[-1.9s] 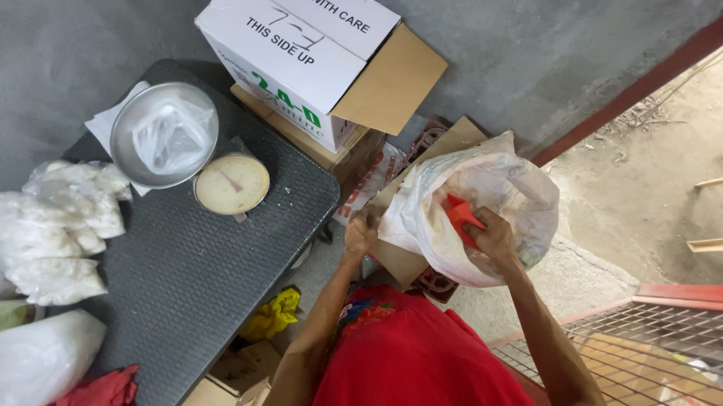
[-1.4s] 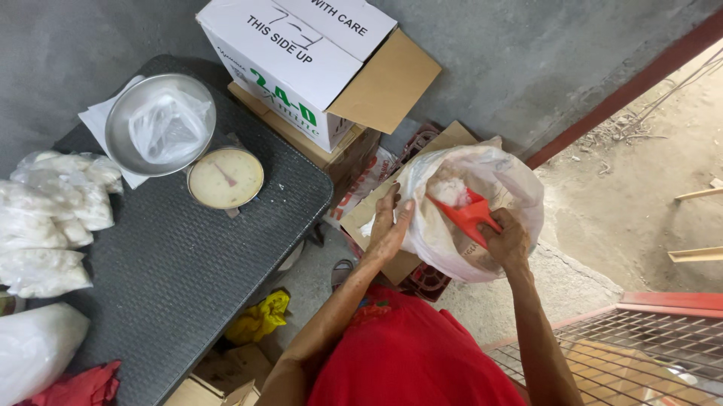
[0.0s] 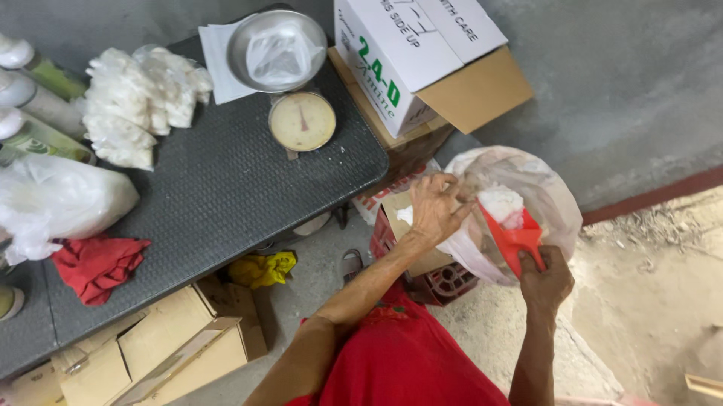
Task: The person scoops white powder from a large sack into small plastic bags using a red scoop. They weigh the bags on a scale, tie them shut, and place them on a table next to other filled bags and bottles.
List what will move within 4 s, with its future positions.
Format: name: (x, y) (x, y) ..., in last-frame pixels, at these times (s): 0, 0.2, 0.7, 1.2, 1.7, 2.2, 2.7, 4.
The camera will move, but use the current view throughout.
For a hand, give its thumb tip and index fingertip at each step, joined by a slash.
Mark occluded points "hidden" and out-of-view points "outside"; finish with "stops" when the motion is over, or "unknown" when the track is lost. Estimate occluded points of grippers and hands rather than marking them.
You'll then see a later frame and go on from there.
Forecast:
red plastic scoop: (512, 231) (513, 231) (521, 228) (477, 168) (347, 98) (304, 70) (291, 49) (266, 47)
small clear plastic bag: (279, 54) (279, 54) (279, 54) (279, 54) (279, 54) (273, 50) (267, 56) (261, 69)
left hand: (471, 208)/(463, 185) (449, 218)/(466, 188) (454, 227)/(458, 194) (344, 132)/(347, 112) (259, 62)/(242, 32) (261, 46)/(263, 43) (257, 44)/(264, 43) (246, 48)/(253, 45)
right hand: (523, 252)/(537, 252) (523, 255)/(536, 256) (532, 253)/(544, 255) (492, 192)/(502, 191) (366, 115)/(376, 109) (320, 78)/(332, 70) (304, 45)/(296, 36) (275, 32)/(270, 34)

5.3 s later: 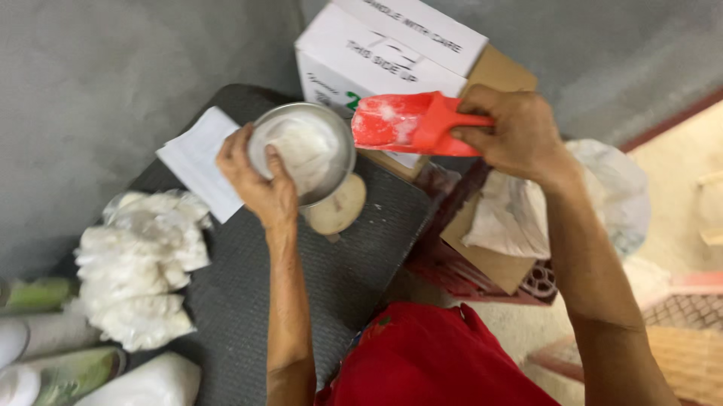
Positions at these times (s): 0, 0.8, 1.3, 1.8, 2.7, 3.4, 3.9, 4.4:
red plastic scoop: (412, 124) (584, 194) (571, 187) (523, 217) (564, 218) (595, 184) (509, 168) (336, 150)
small clear plastic bag: (298, 150) (273, 155) (273, 155) (273, 155) (273, 155) (273, 155) (273, 155) (263, 172)
left hand: (271, 147)/(249, 129) (537, 230)/(496, 200) (535, 253)/(503, 214) (531, 249)/(499, 211) (542, 238)/(507, 206) (536, 246)/(498, 220) (365, 224)/(350, 206) (259, 177)/(218, 173)
right hand: (454, 132)/(467, 112) (611, 213)/(605, 206) (595, 205)/(582, 198) (546, 233)/(539, 218) (598, 242)/(603, 225) (644, 209)/(653, 200) (551, 187)/(557, 179) (368, 154)/(370, 133)

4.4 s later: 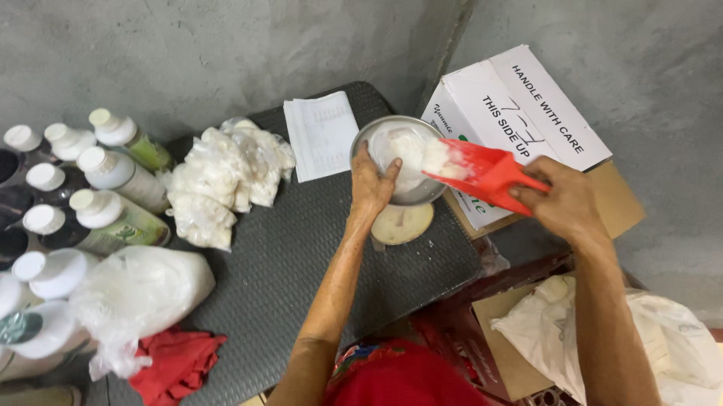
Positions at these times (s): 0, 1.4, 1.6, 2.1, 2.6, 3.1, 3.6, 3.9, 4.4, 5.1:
red plastic scoop: (480, 173) (473, 154) (523, 175) (647, 354) (616, 314) (617, 337) stops
small clear plastic bag: (401, 158) (410, 150) (413, 145) (409, 138) (409, 138) (409, 138) (409, 138) (409, 138) (409, 138) (396, 146)
left hand: (396, 159)/(365, 139) (396, 164)/(377, 144) (406, 182)/(384, 160) (598, 330)/(600, 316) outside outside (634, 353)/(669, 314) (481, 276)/(471, 249) (372, 184)/(362, 168) (365, 150)/(372, 144)
right hand: (514, 190)/(524, 174) (511, 175)/(525, 164) (572, 210)/(586, 201) (712, 396)/outside (715, 347)/(699, 336) outside (719, 304)/outside (569, 264)/(573, 239) (447, 160)/(457, 133) (412, 122)/(407, 122)

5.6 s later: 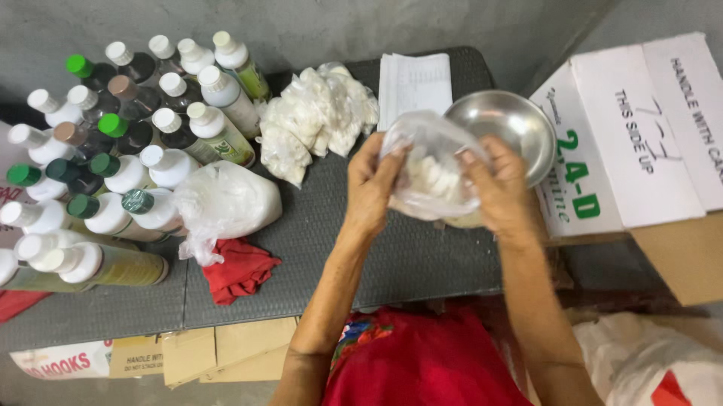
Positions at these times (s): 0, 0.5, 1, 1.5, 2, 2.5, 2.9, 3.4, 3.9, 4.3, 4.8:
small clear plastic bag: (430, 169) (384, 246) (392, 251) (400, 267) (411, 261) (402, 244) (402, 242) (401, 242) (390, 245) (396, 241) (405, 252)
left hand: (398, 154)/(407, 149) (357, 229)/(359, 229) (359, 232)/(360, 231) (351, 257)/(355, 255) (368, 251)/(371, 248) (427, 268)/(430, 261) (362, 263)/(355, 235) (371, 267)/(360, 235) (396, 260)/(397, 235) (393, 256)/(401, 236) (392, 256)/(400, 241)
right hand: (464, 155)/(461, 154) (410, 236)/(410, 233) (439, 228)/(442, 225) (443, 269)/(450, 248) (393, 290)/(412, 245) (384, 243)/(384, 230) (385, 239)/(386, 236) (385, 240)/(383, 240) (383, 249)/(381, 238) (393, 214)/(395, 205) (414, 264)/(411, 254)

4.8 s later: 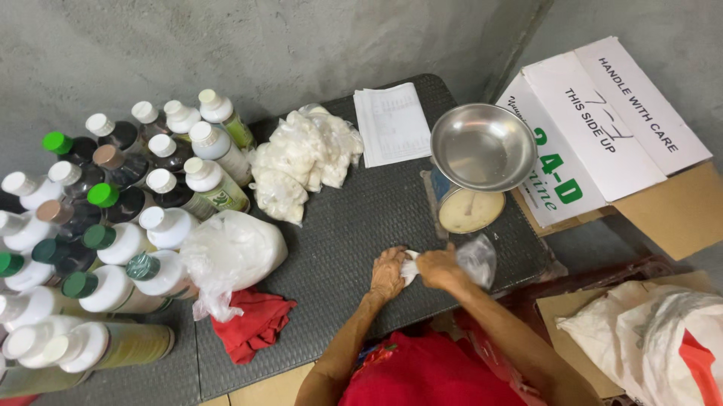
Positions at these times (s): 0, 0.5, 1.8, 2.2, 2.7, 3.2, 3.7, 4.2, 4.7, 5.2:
small clear plastic bag: (416, 266) (405, 268) (376, 255) (380, 273) (382, 271) (374, 264) (368, 267) (374, 265) (364, 261) (280, 173)
left hand: (404, 273)/(407, 257) (402, 271)/(399, 258) (375, 256)/(378, 256) (370, 275)/(374, 272) (378, 273)/(382, 268) (376, 266)/(378, 263) (378, 267)/(382, 266) (377, 266)/(378, 260) (360, 250)/(355, 247) (282, 168)/(275, 157)
right hand: (429, 275)/(422, 267) (420, 246)/(416, 253) (389, 280)/(390, 286) (394, 255)/(391, 252) (385, 276)/(389, 268) (383, 263)/(383, 260) (382, 265)/(382, 262) (379, 261)/(377, 261) (371, 245)/(367, 243) (370, 263)/(366, 261)

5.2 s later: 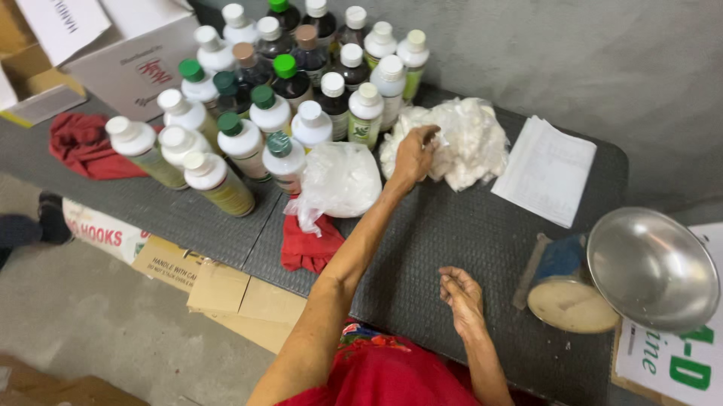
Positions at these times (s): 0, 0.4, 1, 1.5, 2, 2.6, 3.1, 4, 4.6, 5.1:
small clear plastic bag: (316, 192) (316, 192) (326, 201) (395, 243) (451, 316) (493, 397) outside outside outside outside
left hand: (435, 144)/(436, 130) (331, 195)/(320, 173) (313, 208)/(316, 203) (368, 231)/(375, 217) (433, 298)/(441, 297) outside outside outside outside outside
right hand: (443, 277)/(440, 272) (429, 274)/(426, 269) (387, 264)/(390, 246) (430, 286)/(431, 278) (498, 325)/(481, 309) outside outside outside outside outside

